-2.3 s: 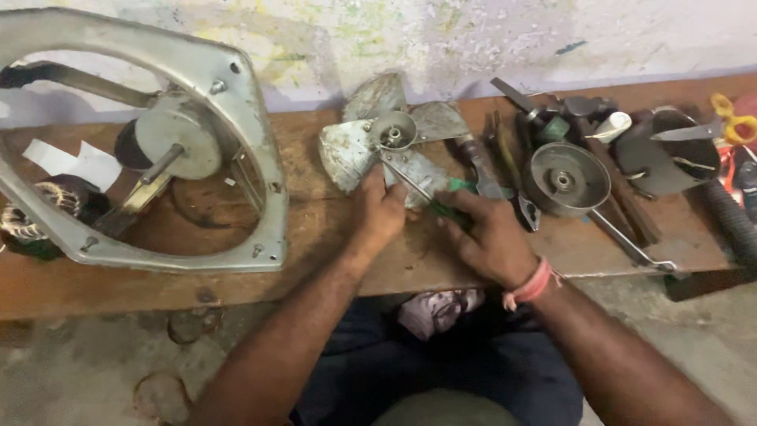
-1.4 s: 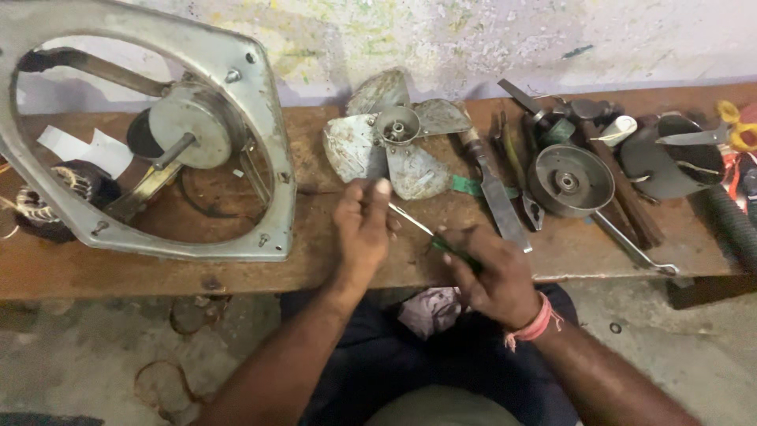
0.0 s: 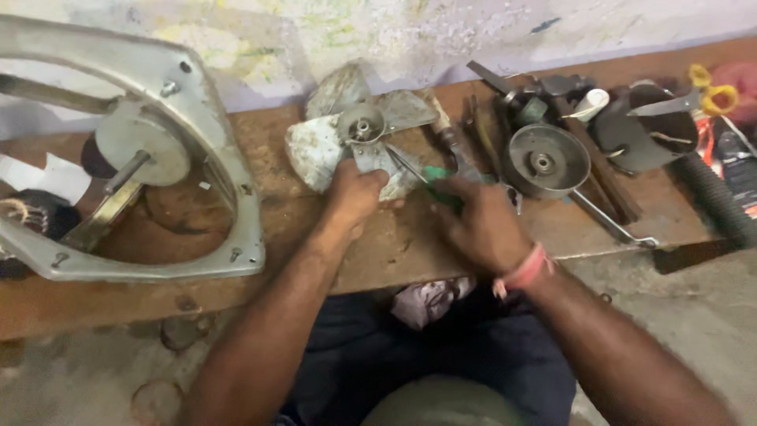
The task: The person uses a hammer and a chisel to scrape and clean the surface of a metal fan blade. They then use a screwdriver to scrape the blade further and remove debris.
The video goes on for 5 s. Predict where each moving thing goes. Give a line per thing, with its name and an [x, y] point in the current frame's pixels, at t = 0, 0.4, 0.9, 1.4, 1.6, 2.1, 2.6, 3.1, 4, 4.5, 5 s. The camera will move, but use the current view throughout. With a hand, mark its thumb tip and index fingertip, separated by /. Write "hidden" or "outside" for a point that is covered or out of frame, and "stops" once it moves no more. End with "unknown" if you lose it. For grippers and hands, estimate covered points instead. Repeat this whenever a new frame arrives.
four-blade metal fan propeller: [361, 128] [360, 128] [368, 121] [371, 116] stops
green-handled screwdriver: [428, 183] [429, 182] [458, 206] [449, 180] [457, 192] [456, 179] [460, 181] [452, 171] [436, 179] [430, 172] [428, 173]
left hand: [385, 174]/[394, 162] [387, 174]/[397, 163] [383, 165]/[377, 148] [376, 166]/[368, 140] [376, 165]/[371, 143] [377, 165]/[369, 140] [379, 164]/[374, 149] [376, 164]/[367, 137] [380, 165]/[373, 146] [377, 163]/[366, 136] [377, 159]/[373, 145]
right hand: [436, 215]/[428, 187] [434, 209]/[428, 184] [463, 225]/[453, 199] [461, 222]/[454, 194] [465, 217]/[461, 201] [462, 216]/[460, 192] [470, 205]/[459, 189] [467, 203]/[454, 177] [439, 199]/[437, 178] [436, 198]/[432, 177] [432, 192]/[430, 170]

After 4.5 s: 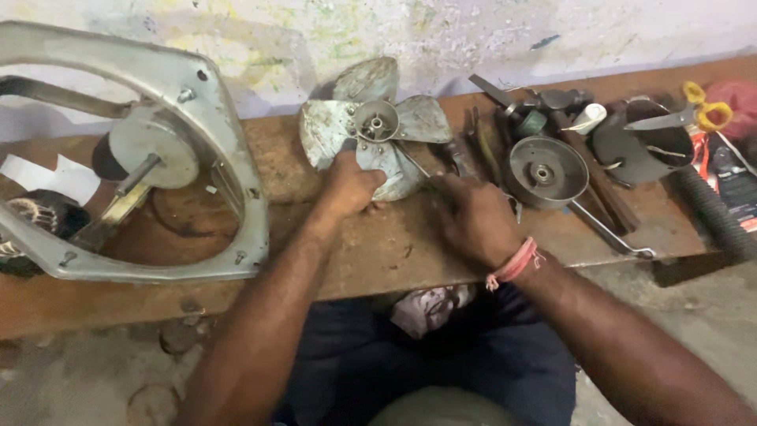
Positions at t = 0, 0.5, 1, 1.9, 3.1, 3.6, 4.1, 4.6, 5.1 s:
four-blade metal fan propeller: [376, 125] [375, 123] [361, 119] [370, 121] [376, 124] [377, 122] [378, 122] [382, 121] [384, 122]
green-handled screwdriver: [433, 183] [431, 185] [444, 200] [401, 203] [391, 190] [398, 197] [391, 185] [387, 189] [388, 195]
left hand: [380, 173]/[370, 147] [380, 169]/[377, 156] [379, 159]/[379, 153] [341, 168]/[348, 152] [340, 171]/[349, 154] [341, 169]/[349, 152] [348, 179]/[351, 150] [349, 170]/[356, 153] [349, 171]/[357, 150]
right hand: [438, 209]/[435, 188] [434, 203]/[432, 181] [453, 231]/[456, 210] [417, 227]/[409, 205] [410, 225]/[407, 208] [408, 224]/[403, 199] [414, 214]/[402, 192] [407, 209]/[392, 190] [400, 216]/[388, 194]

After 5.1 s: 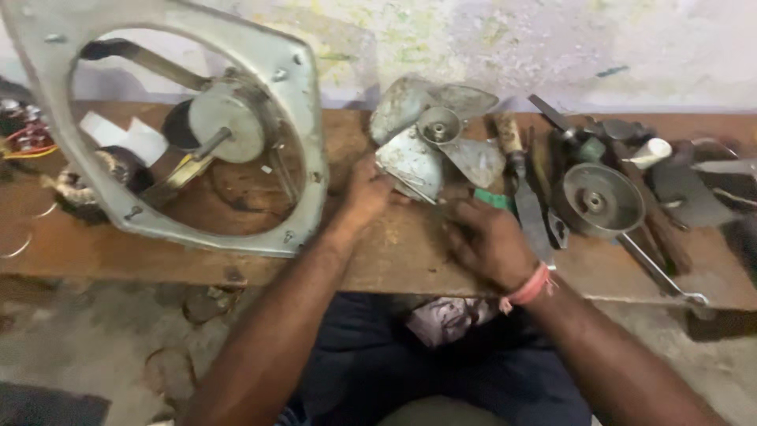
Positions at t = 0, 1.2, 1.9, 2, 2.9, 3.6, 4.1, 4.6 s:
four-blade metal fan propeller: [436, 131] [438, 134] [438, 135] [439, 134] [440, 132] [443, 132] [432, 131] [380, 123]
green-handled screwdriver: [435, 204] [429, 203] [429, 204] [426, 204] [442, 203] [495, 194] stops
left hand: [394, 175]/[405, 155] [391, 176]/[400, 161] [393, 176]/[403, 165] [393, 174]/[406, 165] [390, 172]/[391, 158] [419, 144]/[410, 115] [424, 129]/[405, 131] [399, 149]/[386, 135]
right hand: [444, 226]/[436, 202] [433, 231]/[428, 209] [436, 230]/[432, 211] [437, 230]/[436, 212] [451, 229]/[452, 200] [512, 229]/[520, 205] [509, 225]/[519, 199] [506, 223]/[520, 198]

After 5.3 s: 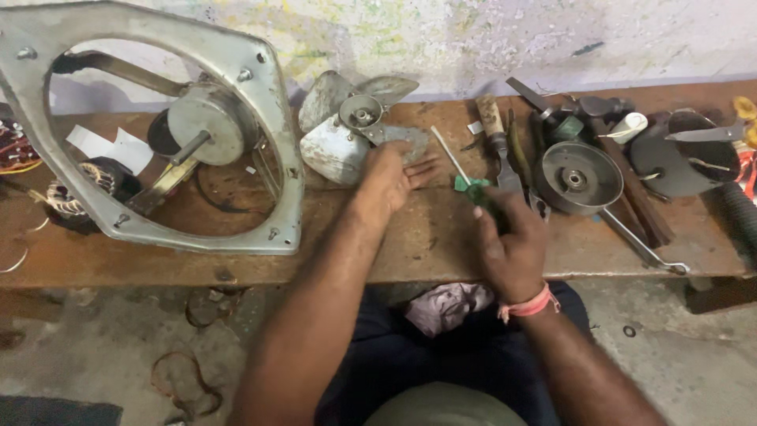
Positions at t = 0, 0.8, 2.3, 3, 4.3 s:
green-handled screwdriver: [466, 181] [453, 197] [444, 210] [443, 195] [443, 182]
left hand: [407, 145]/[418, 141] [413, 141]/[421, 128] [409, 146]/[412, 126] [408, 147]/[409, 128] [412, 151]/[400, 122]
right hand: [481, 212]/[485, 196] [457, 227]/[456, 209] [449, 230]/[447, 208] [447, 222]/[444, 202] [444, 211]/[444, 196]

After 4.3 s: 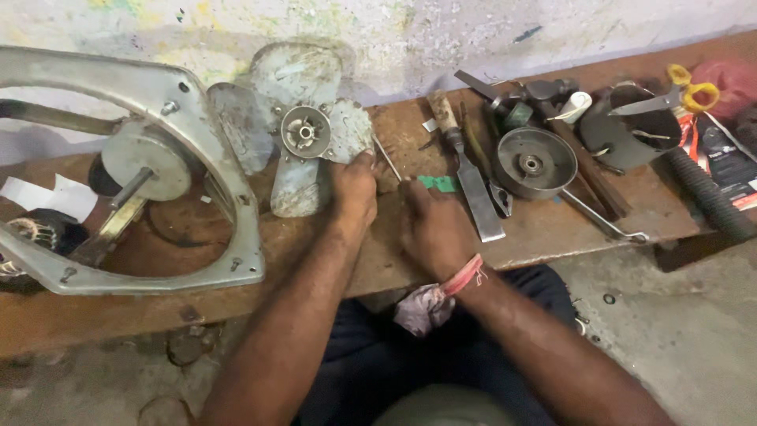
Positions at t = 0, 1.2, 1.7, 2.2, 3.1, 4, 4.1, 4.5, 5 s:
four-blade metal fan propeller: [304, 131] [310, 128] [309, 129] [314, 126] [310, 129] [333, 124] stops
green-handled screwdriver: [402, 183] [408, 190] [407, 179] [408, 179] [420, 186] [427, 194] [427, 197] [427, 196] [431, 187]
left hand: [371, 155]/[356, 128] [373, 151]/[356, 124] [374, 154]/[362, 128] [377, 153]/[368, 124] [350, 174]/[361, 178] [364, 177]/[361, 182] [364, 177]/[362, 182] [366, 170]/[356, 168] [364, 178]/[362, 177]
right hand: [407, 212]/[405, 196] [412, 211]/[406, 188] [413, 209]/[409, 186] [414, 212]/[408, 186] [426, 205]/[429, 194] [433, 213]/[430, 196] [433, 216]/[429, 201] [432, 211]/[425, 196] [432, 203]/[431, 189]

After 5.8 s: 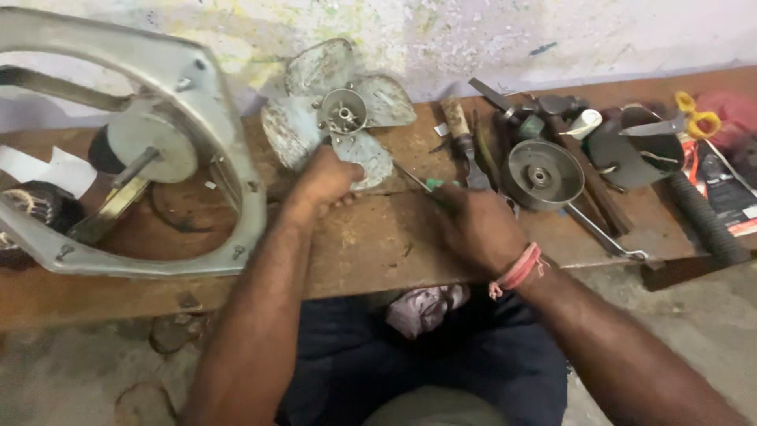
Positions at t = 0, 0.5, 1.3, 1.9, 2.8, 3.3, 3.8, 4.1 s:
four-blade metal fan propeller: [342, 115] [345, 109] [345, 114] [347, 114] [354, 111] stops
green-handled screwdriver: [434, 194] [429, 190] [429, 176] [419, 185] [451, 246] stops
small green sandpaper piece: [435, 182] hidden hidden hidden hidden hidden [374, 101] [349, 145]
left hand: [360, 172]/[359, 176] [346, 156]/[333, 130] [345, 155]/[327, 127] [345, 158]/[330, 130] [350, 145]/[353, 132] [360, 141]/[366, 140] [338, 136]/[356, 138] [339, 139]/[352, 135]
right hand: [434, 209]/[435, 198] [430, 204]/[431, 190] [433, 201]/[433, 188] [431, 206]/[426, 190] [456, 200]/[449, 183] [450, 183]/[438, 165] [381, 122]/[387, 113] [360, 152]/[359, 141]

